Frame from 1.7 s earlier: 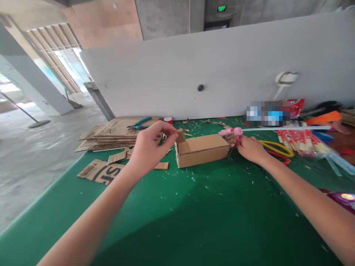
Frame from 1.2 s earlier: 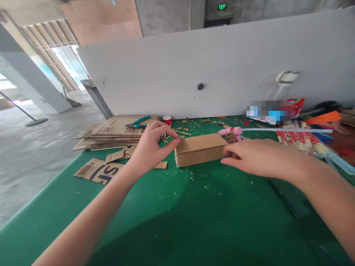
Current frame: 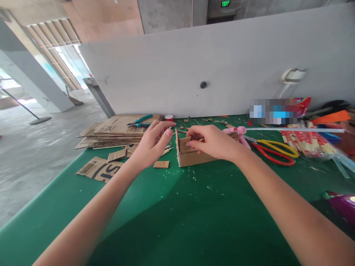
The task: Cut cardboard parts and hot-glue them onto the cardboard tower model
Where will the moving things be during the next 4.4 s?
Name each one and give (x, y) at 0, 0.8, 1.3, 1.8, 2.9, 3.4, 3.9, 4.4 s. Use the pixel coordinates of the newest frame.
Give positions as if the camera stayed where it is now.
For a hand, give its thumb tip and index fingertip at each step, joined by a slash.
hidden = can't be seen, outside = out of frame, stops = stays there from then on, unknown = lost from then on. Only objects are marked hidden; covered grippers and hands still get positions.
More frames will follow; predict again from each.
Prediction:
left hand: (172, 130)/(177, 126) (170, 142)/(181, 135) (174, 143)/(180, 136) (175, 143)/(180, 136) (180, 152)/(180, 136) (180, 149)/(180, 137) (181, 155)/(179, 137) (179, 152)/(179, 137)

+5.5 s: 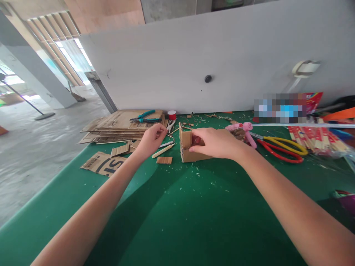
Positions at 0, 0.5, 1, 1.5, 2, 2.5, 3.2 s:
left hand: (164, 133)/(168, 132) (187, 155)/(181, 119) (186, 151)/(186, 128) (186, 151)/(186, 130) (185, 153)/(185, 131) stops
right hand: (191, 148)/(195, 145) (190, 141)/(194, 144) stops

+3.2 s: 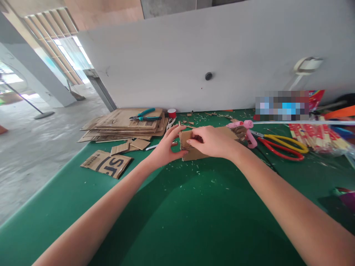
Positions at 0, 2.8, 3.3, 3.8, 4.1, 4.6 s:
cardboard tower model: (207, 150) (209, 155) (202, 152) (195, 146) (188, 135) (173, 113)
scissors with red and yellow handles: (276, 143) hidden (262, 123) (234, 142) (240, 141) (237, 145)
small cardboard piece: (186, 138) (177, 141) (174, 132) (175, 124) (169, 118) (187, 121)
left hand: (185, 152)/(187, 129) (177, 160)/(182, 138) (171, 151)/(177, 131) (168, 144)/(173, 124) (162, 145)/(167, 114) (176, 137)/(168, 114)

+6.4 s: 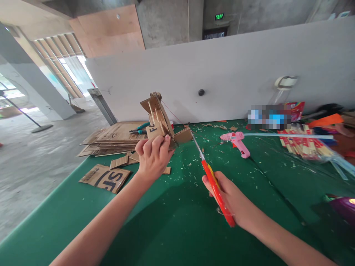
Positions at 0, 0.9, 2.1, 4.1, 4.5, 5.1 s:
cardboard tower model: (160, 123) (161, 124) (162, 128) (191, 155) stops
scissors with red and yellow handles: (207, 168) (210, 170) (220, 163) hidden (280, 162) (292, 161)
small cardboard piece: (183, 135) (184, 137) (176, 128) (170, 154) stops
left hand: (171, 148)/(170, 136) (172, 150)/(172, 137) (171, 146)/(159, 127) (159, 167)/(159, 170) (151, 167)/(161, 156) (171, 168)/(154, 138)
right hand: (202, 176)/(211, 187) (204, 180)/(212, 189) (211, 173)/(219, 181) unknown

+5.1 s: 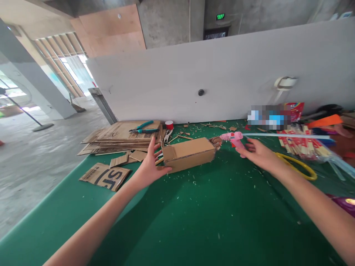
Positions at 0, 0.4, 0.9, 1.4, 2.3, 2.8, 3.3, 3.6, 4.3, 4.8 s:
cardboard tower model: (190, 154) (192, 157) (209, 198) (210, 198) (200, 205) stops
pink hot glue gun: (236, 140) (247, 131) (225, 150) (219, 150) (207, 151) (209, 151) (206, 151) (209, 151) (210, 153) (211, 149)
small cardboard piece: (170, 153) (165, 148) (173, 157) (174, 155) (181, 153) stops
left hand: (170, 167)/(153, 137) (167, 163)/(164, 140) (175, 171)/(183, 156) (190, 172)/(184, 155) (191, 169)/(188, 157) stops
right hand: (237, 147)/(245, 140) (242, 138)/(245, 136) (220, 163)/(214, 162) unknown

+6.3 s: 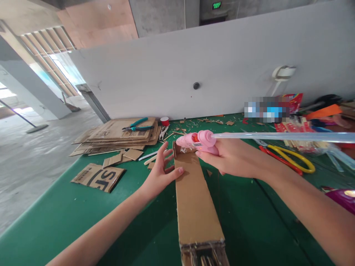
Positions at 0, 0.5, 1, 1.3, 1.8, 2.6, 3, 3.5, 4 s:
pink hot glue gun: (199, 141) (198, 142) (198, 146) (196, 149) (194, 149) (196, 146) (197, 143) (197, 144) (195, 148)
left hand: (181, 166)/(171, 144) (172, 155)/(174, 144) (172, 153)/(173, 144) (172, 153)/(172, 144) (173, 154)/(173, 144) (173, 153)/(165, 145) stops
right hand: (202, 152)/(191, 151) (201, 153)/(192, 151) (199, 155)/(190, 155) (197, 157)/(191, 159) (197, 158)/(194, 161) (200, 154)/(190, 154) (201, 154)/(186, 149) (200, 154)/(188, 153) (198, 157)/(198, 162)

